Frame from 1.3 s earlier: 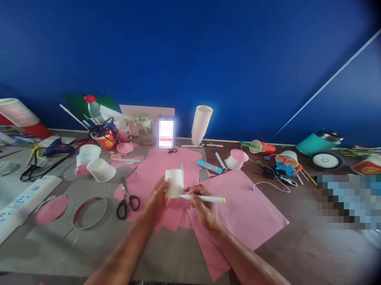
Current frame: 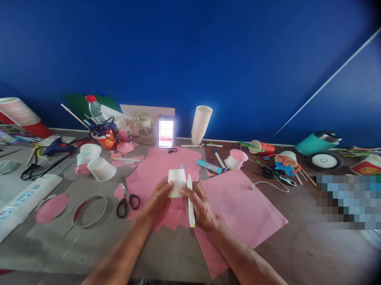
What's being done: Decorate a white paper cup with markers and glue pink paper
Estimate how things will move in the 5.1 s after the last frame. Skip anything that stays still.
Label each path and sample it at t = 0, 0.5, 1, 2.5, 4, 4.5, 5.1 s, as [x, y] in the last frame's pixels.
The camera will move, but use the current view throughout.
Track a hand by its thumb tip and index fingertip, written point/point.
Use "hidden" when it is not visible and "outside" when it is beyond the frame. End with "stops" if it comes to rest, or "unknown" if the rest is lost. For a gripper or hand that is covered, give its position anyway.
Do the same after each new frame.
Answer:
white marker with yellow end: [190, 202] [202, 197] [200, 196] [204, 191] stops
right hand: [188, 198]/[179, 191] [195, 192]/[186, 195] [191, 192]/[184, 195] [200, 185]/[191, 190] [196, 187]/[190, 191] stops

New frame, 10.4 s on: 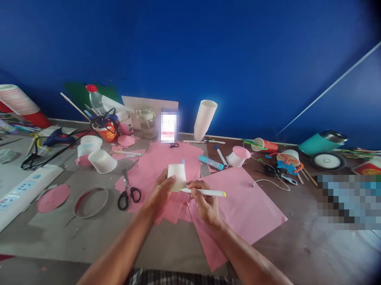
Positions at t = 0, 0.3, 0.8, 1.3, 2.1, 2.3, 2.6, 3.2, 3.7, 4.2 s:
white marker with yellow end: [203, 192] [203, 192] [210, 187] [202, 189] [198, 189] [198, 189] [197, 188] [207, 191] [201, 194] [206, 193]
right hand: [193, 187]/[189, 189] [192, 188]/[188, 190] [204, 182]/[198, 176] [193, 185]/[192, 175] [192, 188]/[188, 176] [193, 188]/[188, 176] [192, 188]/[188, 175] [200, 189]/[197, 173] [194, 193]/[190, 182] [200, 187]/[193, 185]

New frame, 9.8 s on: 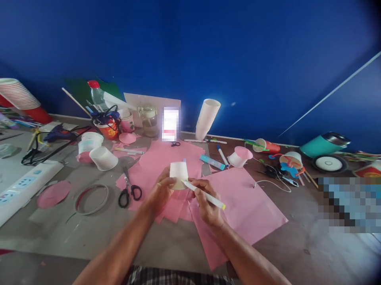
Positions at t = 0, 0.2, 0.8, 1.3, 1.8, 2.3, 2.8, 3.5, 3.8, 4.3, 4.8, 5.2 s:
white marker with yellow end: [204, 194] [203, 195] [204, 196] [202, 195] [203, 194] [204, 192] [203, 195] [203, 193] [202, 195] [210, 186] [197, 185] [200, 185]
right hand: [197, 188]/[192, 185] [195, 189]/[190, 186] [196, 189]/[191, 186] [194, 188]/[189, 185] [194, 188]/[190, 186] [197, 185]/[193, 184] [195, 188]/[190, 187] [195, 187]/[191, 185] [194, 188]/[190, 186] [204, 179]/[198, 173] [190, 187]/[190, 173] [195, 186]/[192, 175]

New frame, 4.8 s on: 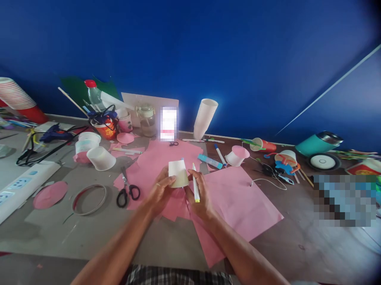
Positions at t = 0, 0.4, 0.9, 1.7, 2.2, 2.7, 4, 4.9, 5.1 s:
white marker with yellow end: [195, 184] [198, 184] [196, 185] [205, 191] [202, 193] stops
right hand: [188, 186]/[188, 172] [193, 185]/[190, 174] [190, 186]/[188, 173] [199, 188]/[194, 183] [194, 190]/[191, 183] stops

